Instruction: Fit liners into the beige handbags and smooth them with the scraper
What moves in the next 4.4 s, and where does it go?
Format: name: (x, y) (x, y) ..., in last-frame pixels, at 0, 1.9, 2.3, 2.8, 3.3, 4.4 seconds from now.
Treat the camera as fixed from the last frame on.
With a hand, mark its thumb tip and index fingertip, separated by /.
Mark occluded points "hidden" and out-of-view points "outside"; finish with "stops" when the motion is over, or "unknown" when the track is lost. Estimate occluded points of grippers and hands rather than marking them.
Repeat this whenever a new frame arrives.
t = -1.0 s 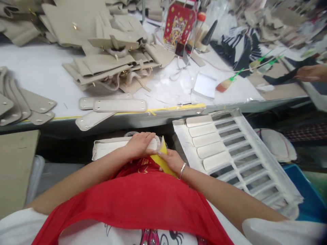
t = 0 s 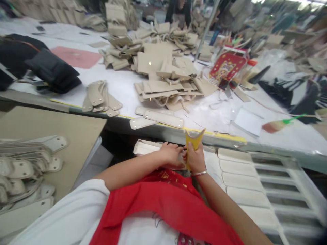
yellow plastic scraper: (193, 142) (149, 132) (154, 141) (163, 151) (166, 166) (134, 163)
beige handbag with white liner: (158, 150) (163, 153) (160, 153) (157, 154) (153, 155) (160, 152)
left hand: (182, 166)/(181, 151) (135, 141)/(138, 141) (138, 139)/(141, 139) unknown
right hand: (187, 142)/(184, 142) (133, 138)/(140, 139) (139, 137)/(146, 141) (156, 145)/(166, 148) (162, 164)/(168, 167) (135, 157)/(135, 162)

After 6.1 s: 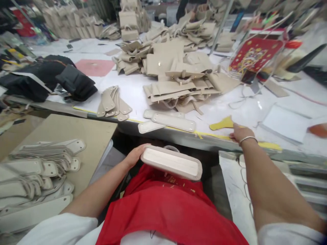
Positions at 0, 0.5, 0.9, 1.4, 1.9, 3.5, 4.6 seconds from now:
beige handbag with white liner: (171, 163) (167, 162) (166, 165) (165, 166) (164, 164) (168, 164) (166, 160)
beige studded base panel: (174, 122) (174, 122) (174, 122) (174, 122) (174, 122) (174, 122) (189, 129)
left hand: (146, 146)/(149, 145) (147, 149)/(149, 147) (144, 146)/(149, 146) (145, 150)/(149, 146) (145, 147)/(149, 145) (143, 171)/(155, 146) (162, 120)/(164, 107)

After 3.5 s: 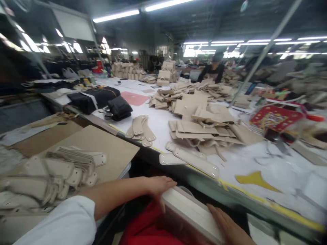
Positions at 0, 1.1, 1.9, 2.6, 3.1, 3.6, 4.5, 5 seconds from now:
beige studded base panel: (196, 162) (220, 180) (187, 208) (192, 211) stops
left hand: (162, 214)/(177, 185) (191, 162)/(192, 148) (174, 193)/(169, 187) outside/(223, 217) outside/(226, 224) outside/(226, 224) outside/(225, 223) (166, 181)/(160, 182)
right hand: outside/(208, 207) (249, 202)/(248, 201) (227, 234)/outside (226, 235)/outside (227, 237)/outside (227, 237)/outside (228, 239)/outside (226, 235)/outside

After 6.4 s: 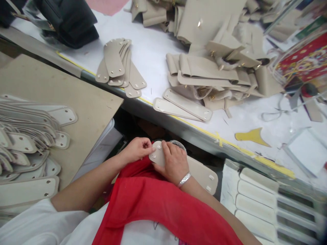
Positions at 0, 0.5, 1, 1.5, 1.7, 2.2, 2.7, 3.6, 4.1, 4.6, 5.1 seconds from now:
beige handbag with white liner: (185, 170) (184, 171) (183, 169) (185, 168) (185, 168) (183, 171) (185, 172) (189, 174) (190, 173) (193, 175) (196, 180)
beige studded base panel: (184, 167) (183, 169) (183, 167) (185, 166) (184, 165) (184, 167) (187, 169) (190, 171) (191, 170) (194, 172) (198, 175)
left hand: (156, 148)/(150, 151) (157, 147)/(151, 149) (156, 148)/(150, 150) (156, 148)/(151, 148) (156, 148)/(151, 147) (186, 182)/(198, 157) (202, 193)/(208, 169) (204, 194)/(212, 171) (211, 196)/(221, 177) (216, 194)/(227, 173) (187, 181)/(200, 150)
right hand: (155, 162)/(163, 142) (151, 163)/(164, 141) (153, 162)/(163, 141) (155, 160)/(162, 143) (152, 162)/(162, 143) (221, 188)/(224, 185) (220, 187)/(221, 194) (223, 188)/(222, 196) (221, 189)/(222, 196) (221, 188)/(225, 191) (219, 192)/(232, 174)

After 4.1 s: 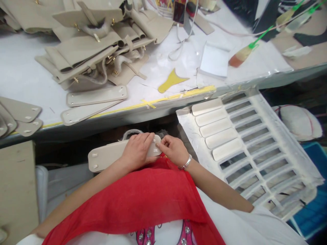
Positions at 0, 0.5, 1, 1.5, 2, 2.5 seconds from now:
beige handbag with white liner: (125, 155) (127, 155) (125, 158) (120, 158) (117, 161) (124, 159)
beige studded base panel: (125, 152) (126, 152) (124, 154) (118, 154) (115, 157) (122, 155)
left hand: (157, 155)/(155, 135) (155, 152)/(152, 130) (119, 166)/(106, 135) (113, 170)/(106, 146) (103, 164)/(107, 149) (94, 154)/(100, 149)
right hand: (157, 145)/(162, 149) (157, 144)/(164, 143) (148, 151)/(152, 129) (121, 170)/(119, 143) (118, 159)/(122, 145) (125, 147)/(129, 141)

